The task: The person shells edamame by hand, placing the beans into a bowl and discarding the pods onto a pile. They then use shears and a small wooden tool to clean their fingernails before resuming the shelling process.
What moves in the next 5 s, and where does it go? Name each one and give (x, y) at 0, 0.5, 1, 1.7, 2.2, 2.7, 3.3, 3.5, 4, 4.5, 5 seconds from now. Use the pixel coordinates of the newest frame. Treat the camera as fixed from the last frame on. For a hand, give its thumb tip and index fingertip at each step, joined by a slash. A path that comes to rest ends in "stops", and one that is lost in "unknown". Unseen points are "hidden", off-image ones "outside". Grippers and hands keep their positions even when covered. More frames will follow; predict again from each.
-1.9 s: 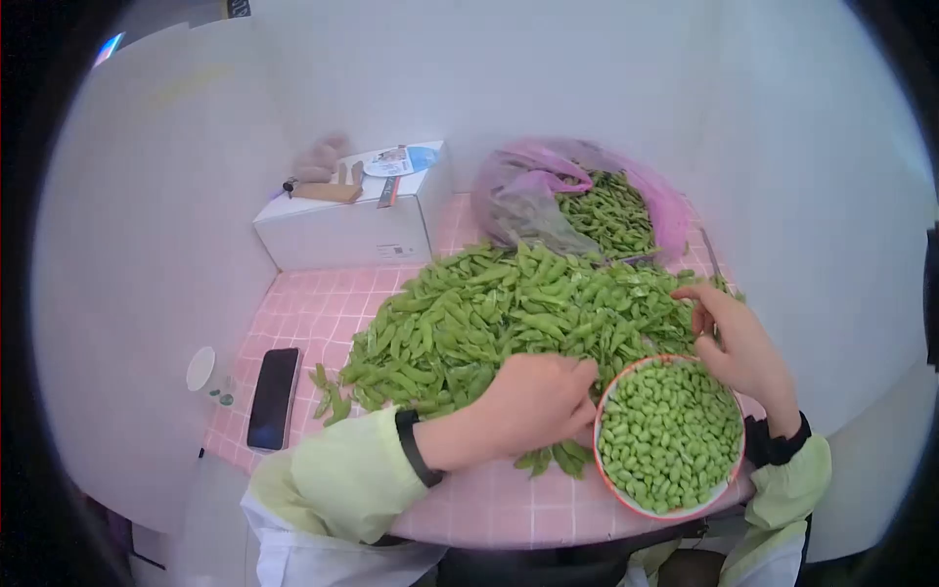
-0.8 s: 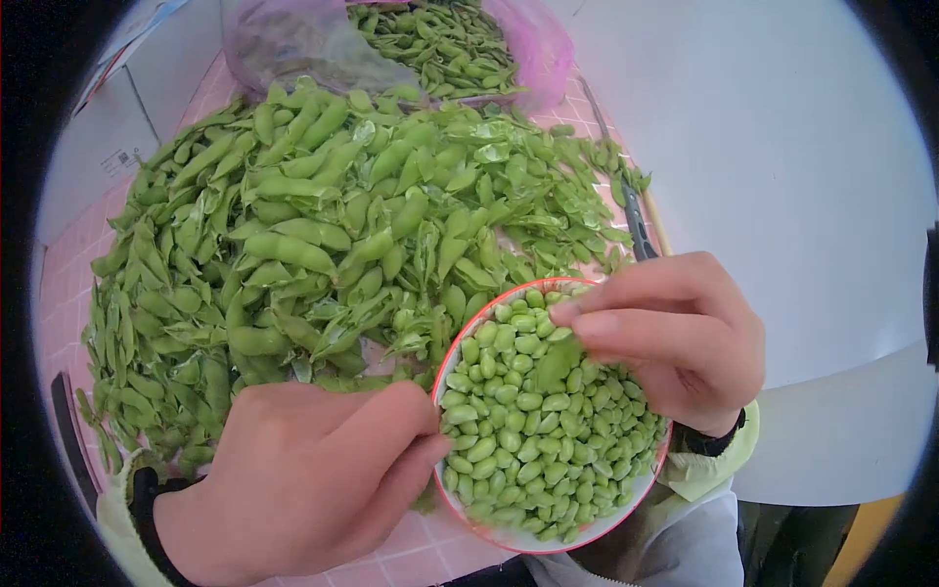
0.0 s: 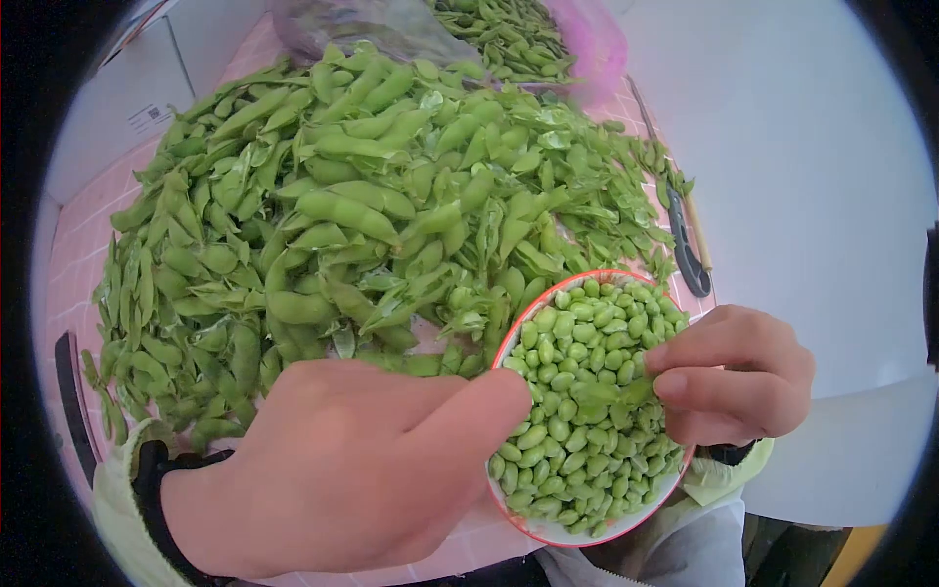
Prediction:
green edamame pod: (613, 396) (590, 438) (592, 464) (590, 452) (611, 456) (604, 450) (569, 473) (571, 465) (593, 445) (586, 447) (568, 450)
left hand: (449, 448)/(494, 430) (528, 498)/(566, 393) (498, 473)/(538, 443) (495, 447)/(534, 429) (533, 488)/(555, 442) (531, 488)/(549, 436) (522, 482)/(544, 430) (538, 511)/(549, 428) (515, 474)/(540, 425) (502, 468)/(526, 443) (502, 481)/(527, 432)
right hand: (654, 396)/(669, 379) (665, 447)/(634, 427) (625, 455)/(609, 429) (599, 467)/(628, 414) (606, 481)/(630, 417) (604, 457)/(621, 414) (602, 446)/(623, 408) (603, 444)/(637, 392) (613, 485)/(645, 405) (605, 480)/(636, 404) (603, 465)/(619, 428)

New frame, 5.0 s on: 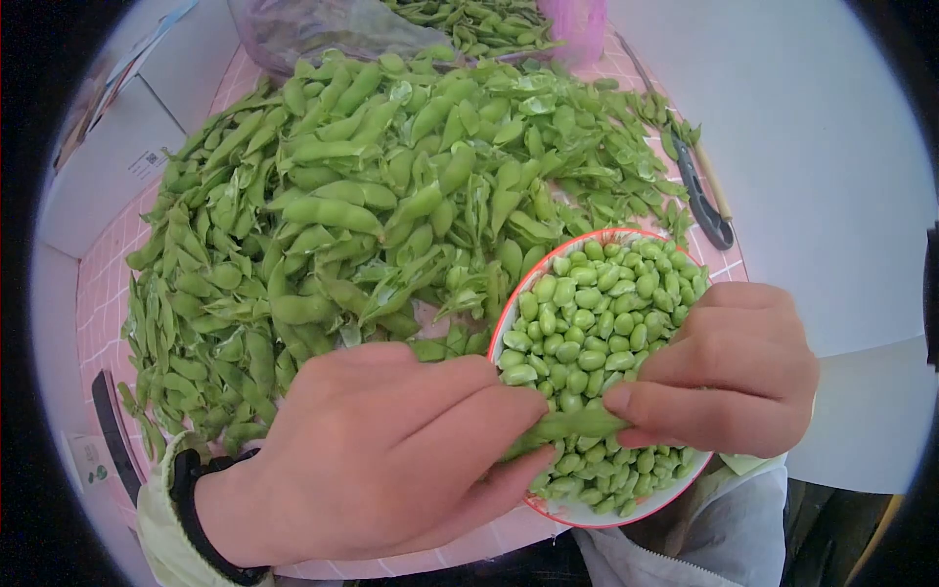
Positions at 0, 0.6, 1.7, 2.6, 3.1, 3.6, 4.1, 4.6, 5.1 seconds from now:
green edamame pod: (572, 426) (581, 439) (576, 438) (571, 486) (574, 445) (604, 437) (596, 458) (593, 474) (590, 469)
left hand: (510, 461)/(526, 409) (519, 458)/(504, 429) (544, 499)/(500, 454) (518, 508)/(514, 490) (528, 487)/(517, 453) (522, 487)/(548, 442) (530, 486)/(542, 448) (523, 486)/(558, 436) (507, 474)/(566, 428)
right hand: (613, 440)/(622, 399) (610, 441)/(619, 420) (604, 424)/(613, 389) (622, 435)/(647, 431) (611, 440)/(650, 390) (613, 433)/(629, 415) (614, 414)/(604, 416) (584, 427)/(604, 426) (562, 456)/(619, 429)

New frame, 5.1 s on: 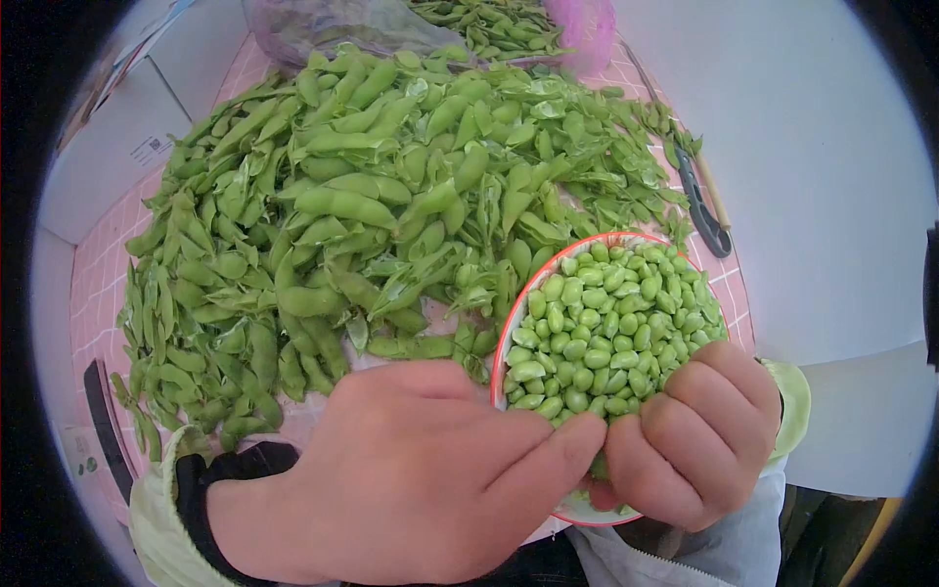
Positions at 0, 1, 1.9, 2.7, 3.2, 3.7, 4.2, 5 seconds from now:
green edamame pod: (599, 465) (616, 443) (649, 428) (635, 481) (644, 439) (671, 424) (668, 421) (607, 412)
left hand: (515, 471)/(576, 425) (507, 493)/(574, 409) (553, 481)/(582, 392) (542, 503)/(598, 464) (547, 437)/(585, 412) (581, 452)/(608, 414) (539, 457)/(617, 411) (543, 459)/(611, 452)
right hand: (570, 453)/(627, 426) (608, 429)/(645, 402) (614, 486)/(667, 379) (574, 527)/(659, 444) (607, 494)/(667, 401) (629, 448)/(663, 382) (638, 444)/(668, 377) (619, 422)/(641, 378)

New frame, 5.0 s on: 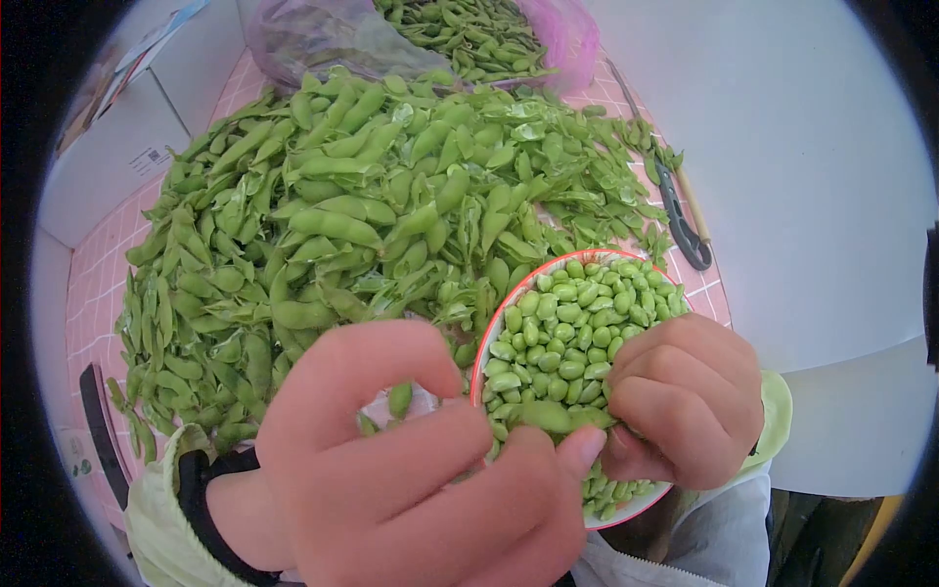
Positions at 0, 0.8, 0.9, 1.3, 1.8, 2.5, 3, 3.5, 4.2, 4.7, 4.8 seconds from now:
green edamame pod: (575, 420) (586, 420) (583, 421) (582, 419) (580, 416) (626, 454) (618, 473) (609, 491) (588, 442) (595, 465) (593, 472)
left hand: (514, 462)/(574, 455) (473, 486)/(549, 481) (450, 472)/(537, 473) (520, 484)/(561, 455) (531, 464)/(599, 440) (531, 487)/(529, 477) (559, 533)/(544, 485) (535, 505)/(551, 466) (518, 471)/(533, 434) (523, 470)/(551, 437) (522, 467)/(551, 437)
right hand: (590, 430)/(609, 388) (599, 433)/(621, 407) (629, 434)/(620, 405) (661, 439)/(618, 421) (609, 421)/(624, 406) (590, 473)/(641, 421) (585, 483)/(605, 462) (589, 465)/(605, 433) (604, 443)/(602, 406) (581, 454)/(594, 418) (580, 460)/(586, 428)

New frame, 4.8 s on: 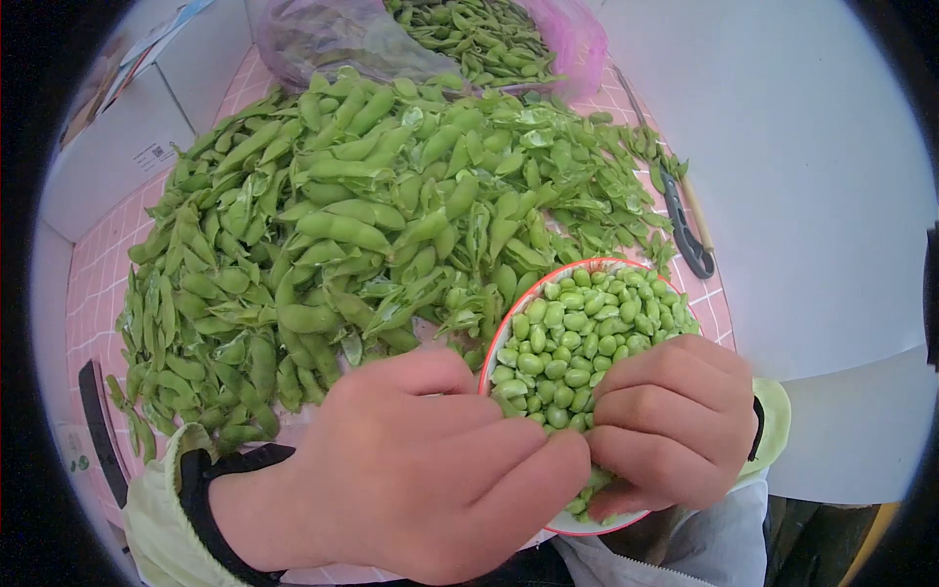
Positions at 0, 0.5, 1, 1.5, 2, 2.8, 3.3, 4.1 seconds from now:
green edamame pod: (599, 477) (625, 455) (650, 430) (632, 426) (626, 430) (630, 437) (639, 460) (642, 471)
left hand: (529, 472)/(560, 443) (522, 462)/(541, 466) (409, 309)/(435, 226) (525, 439)/(591, 377) (514, 447)/(590, 406) (531, 457)/(582, 432) (525, 481)/(563, 455) (524, 478)/(553, 466)
right hand: (585, 465)/(593, 434) (574, 471)/(613, 445) (608, 459)/(642, 400) (594, 446)/(621, 396) (606, 429)/(626, 389) (588, 480)/(630, 412) (582, 483)/(630, 438) (585, 503)/(649, 446)

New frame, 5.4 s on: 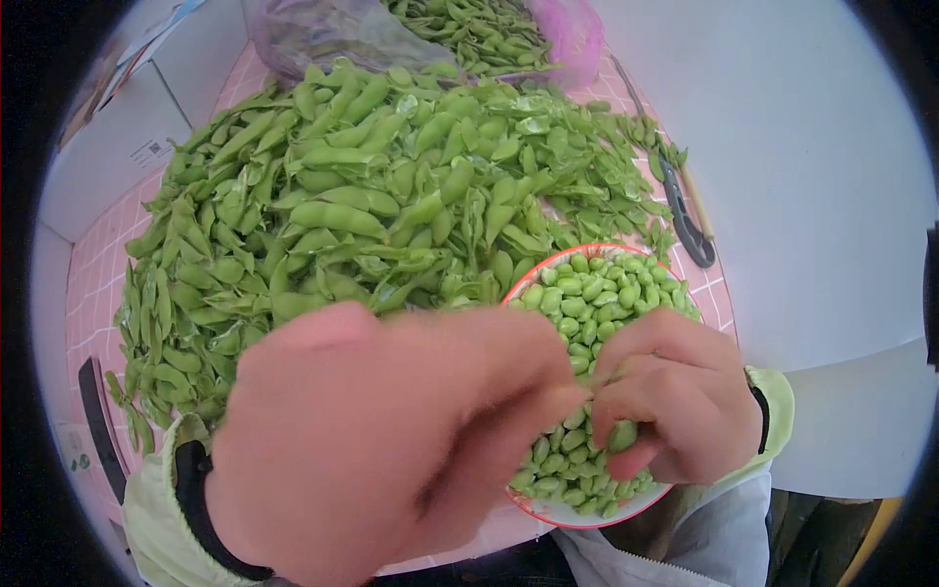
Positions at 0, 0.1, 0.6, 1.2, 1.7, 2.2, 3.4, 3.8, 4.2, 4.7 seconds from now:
green edamame pod: (622, 434) (643, 437) (672, 412) (622, 435) (598, 441) (605, 452) hidden hidden hidden hidden
left hand: (464, 389)/(448, 397) (496, 353)/(483, 358) (513, 367)/(561, 286) (542, 449)/(561, 437) (512, 473)/(549, 467) (476, 511)/(560, 478) (543, 486)/(534, 460) (537, 475)/(535, 455) (546, 482)/(526, 460) (531, 468)/(495, 474)
right hand: (589, 477)/(593, 410) (615, 507)/(612, 429) (692, 473)/(637, 408) (629, 518)/(611, 429) (592, 473)/(596, 423) (605, 459)/(603, 427) (593, 445)/(610, 429) (592, 448)/(613, 422) (602, 443)/(608, 424) (592, 449)/(600, 428)

